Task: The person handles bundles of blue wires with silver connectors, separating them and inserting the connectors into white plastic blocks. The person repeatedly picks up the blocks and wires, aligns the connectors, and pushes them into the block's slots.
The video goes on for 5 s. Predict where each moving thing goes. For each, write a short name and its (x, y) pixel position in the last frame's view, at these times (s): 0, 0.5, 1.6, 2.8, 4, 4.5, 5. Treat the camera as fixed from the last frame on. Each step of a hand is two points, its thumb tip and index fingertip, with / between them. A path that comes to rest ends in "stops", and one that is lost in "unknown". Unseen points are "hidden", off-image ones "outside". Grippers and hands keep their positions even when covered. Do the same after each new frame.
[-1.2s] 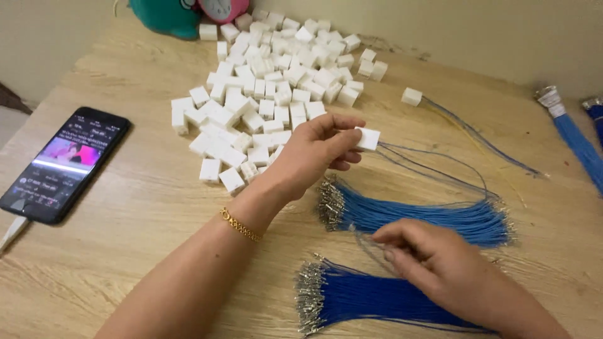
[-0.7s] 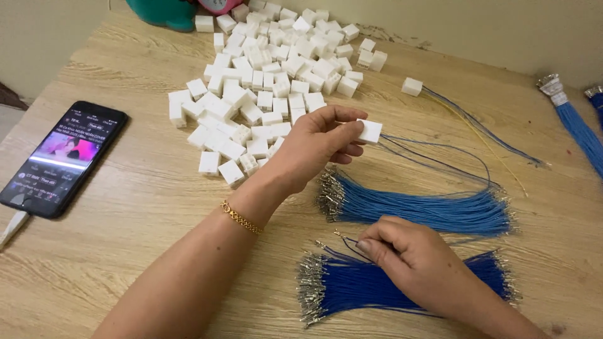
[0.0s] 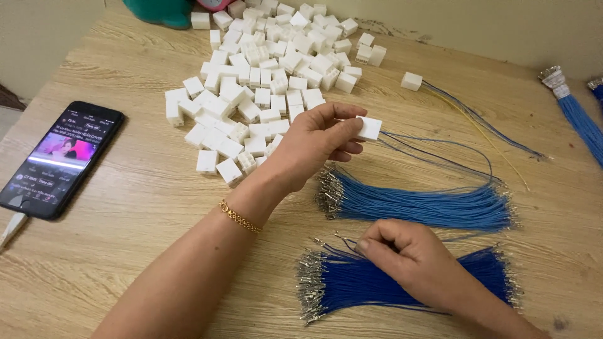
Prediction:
white plastic block with light blue wire: (369, 128) (371, 162) (367, 145) (377, 163) stops
single dark blue wire with silver connectors: (360, 245) (374, 225) (418, 150) (409, 164) stops
left hand: (358, 122)/(363, 116) (365, 160)/(371, 152) (363, 143)/(373, 135) (370, 161)/(377, 150) (369, 161)/(375, 149) (369, 165)/(375, 149) (374, 163)/(376, 148)
right hand: (361, 243)/(371, 261) (379, 226)/(379, 242) (430, 151)/(424, 165) (412, 162)/(408, 171) (415, 158)/(405, 169) stops

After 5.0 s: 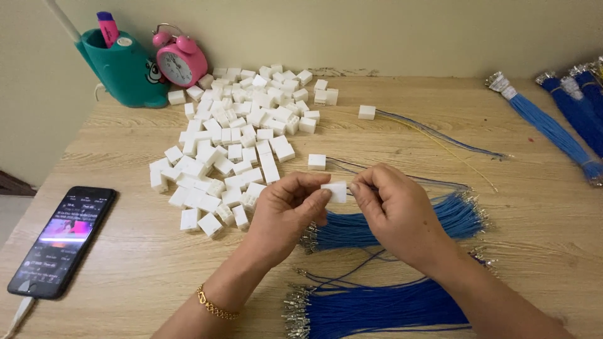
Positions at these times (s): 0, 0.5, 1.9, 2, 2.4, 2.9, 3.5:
white plastic block with light blue wire: (335, 192) (335, 192) (320, 161) (328, 143) (340, 132) (335, 138) (333, 143)
single dark blue wire with silver connectors: (352, 189) (351, 189) (412, 174) (418, 152) (414, 153) (407, 145) (407, 151)
left hand: (328, 194)/(329, 180) (328, 196)/(329, 181) (311, 158)/(318, 153) (318, 138)/(323, 135) (331, 129)/(334, 129) (331, 134)/(328, 117) outside/(367, 286)
right hand: (360, 182)/(355, 194) (358, 181)/(356, 194) (505, 197)/(486, 200) (504, 176)/(494, 188) (480, 186)/(488, 204) (466, 162)/(477, 153) (356, 262)/(359, 210)

